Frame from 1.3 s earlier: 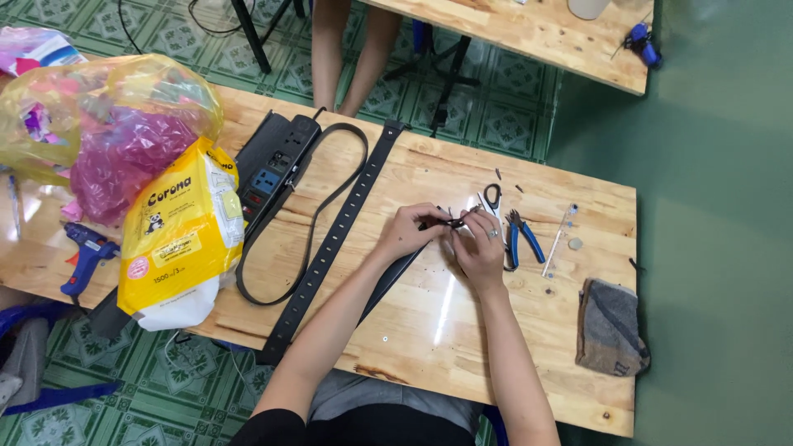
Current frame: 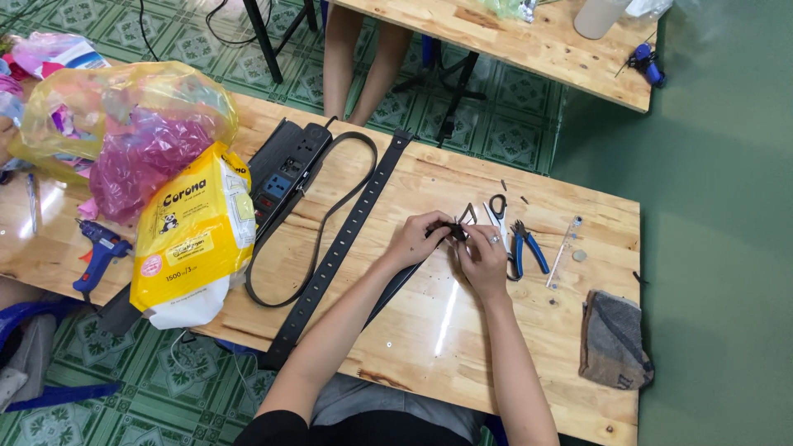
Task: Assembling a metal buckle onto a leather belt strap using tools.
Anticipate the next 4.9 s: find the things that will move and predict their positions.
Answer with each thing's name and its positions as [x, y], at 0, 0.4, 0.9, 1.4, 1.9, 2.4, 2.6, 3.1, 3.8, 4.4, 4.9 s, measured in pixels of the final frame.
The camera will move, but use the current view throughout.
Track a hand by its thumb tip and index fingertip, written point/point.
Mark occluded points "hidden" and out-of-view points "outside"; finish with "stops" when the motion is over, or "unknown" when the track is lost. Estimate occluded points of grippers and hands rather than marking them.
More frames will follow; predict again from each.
metal belt buckle with black tab: [465, 222] [463, 221] [464, 219] [467, 219] [451, 219] [472, 225] [474, 234] stops
left hand: [448, 227]/[456, 225] [444, 226]/[453, 224] [443, 221]/[451, 216] [441, 218]/[450, 213] [437, 219]/[449, 223] [455, 227]/[465, 234] [449, 225]/[463, 228] [461, 237]/[474, 241] [456, 233]/[466, 232] [456, 235]/[469, 236] [457, 240]/[473, 237]

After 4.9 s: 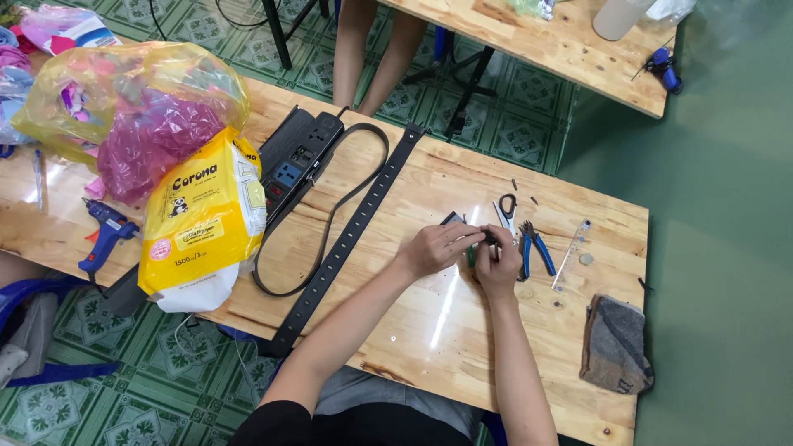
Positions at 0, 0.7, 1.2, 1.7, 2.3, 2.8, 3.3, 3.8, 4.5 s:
left hand: [468, 238]/[485, 236] [470, 239]/[485, 234] [468, 236]/[481, 235] [463, 232]/[472, 236] [470, 231]/[474, 228] [469, 233]/[476, 234] [468, 238]/[475, 237] [464, 220]/[466, 217] [464, 221]/[471, 219]
right hand: [485, 235]/[489, 226] [476, 236]/[487, 236] [469, 239]/[484, 232] [478, 241]/[485, 237] [480, 234]/[493, 227] [476, 232]/[483, 226] [477, 234]/[481, 228] [477, 234]/[485, 228] [483, 234]/[491, 223]

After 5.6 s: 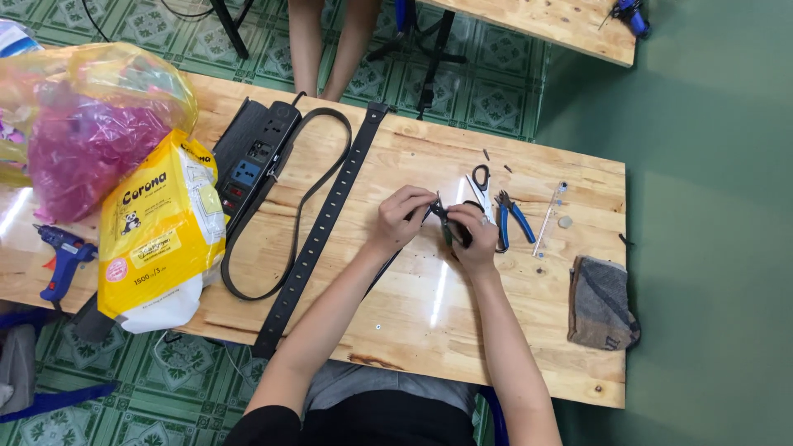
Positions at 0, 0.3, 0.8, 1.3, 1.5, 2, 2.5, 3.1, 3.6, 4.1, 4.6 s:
metal belt buckle with black tab: [454, 224] [460, 217] [460, 217] [463, 215] [461, 215] [465, 211] [461, 205] [455, 207] stops
left hand: [430, 196]/[437, 198] [433, 204]/[438, 192] [435, 210]/[440, 198] [435, 216]/[445, 202] [437, 210]/[443, 200] [434, 205]/[439, 196] [436, 205]/[441, 194] [433, 202]/[440, 194] [436, 204]/[437, 189] [433, 204]/[437, 189] [431, 202]/[430, 183]
right hand: [451, 214]/[444, 214] [451, 212]/[456, 206] [443, 214]/[449, 206] [444, 212]/[448, 205] [443, 213]/[448, 204] [450, 207]/[463, 200] [446, 210]/[462, 205] [440, 215]/[445, 200] [439, 215]/[441, 203] [440, 215]/[442, 206] [463, 199]/[451, 198]

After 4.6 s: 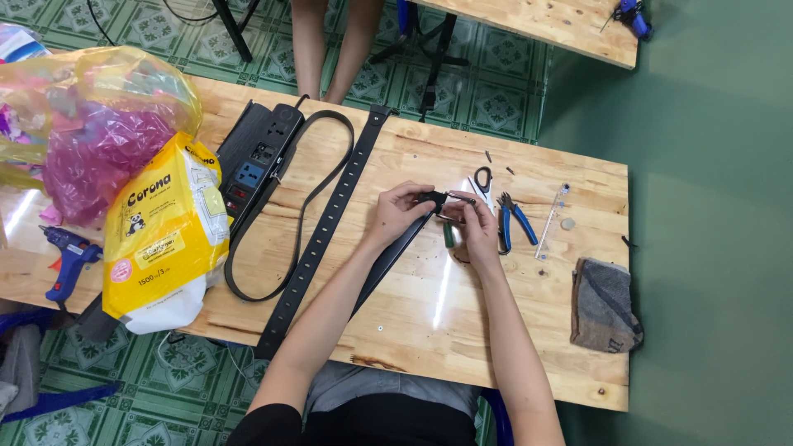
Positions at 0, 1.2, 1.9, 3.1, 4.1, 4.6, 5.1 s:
left hand: [435, 203]/[433, 185] [427, 194]/[423, 180] [424, 189]/[423, 178] [431, 200]/[424, 186] stops
right hand: [466, 201]/[454, 200] [454, 213]/[461, 198] [459, 213]/[469, 195] [449, 217]/[463, 202] [446, 213]/[455, 196] [455, 211]/[464, 195] [454, 214]/[464, 197]

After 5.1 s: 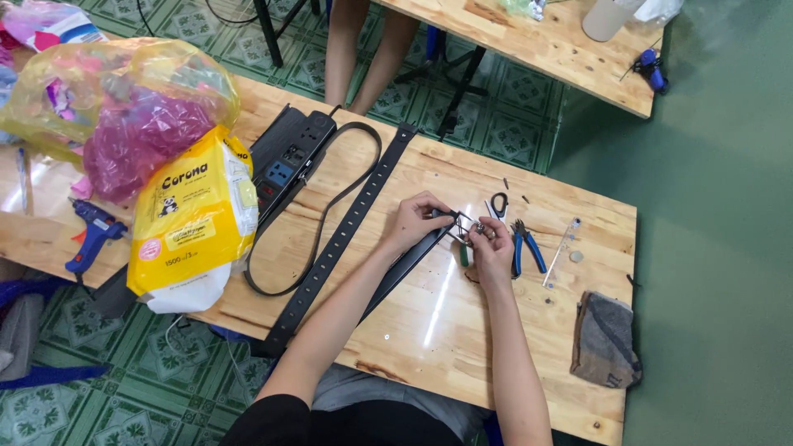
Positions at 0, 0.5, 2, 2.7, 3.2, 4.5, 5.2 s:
left hand: [453, 220]/[449, 206] [446, 216]/[441, 203] [452, 220]/[445, 205] [452, 222]/[445, 202] [450, 221]/[445, 202] [453, 225]/[451, 196] [451, 217]/[448, 190]

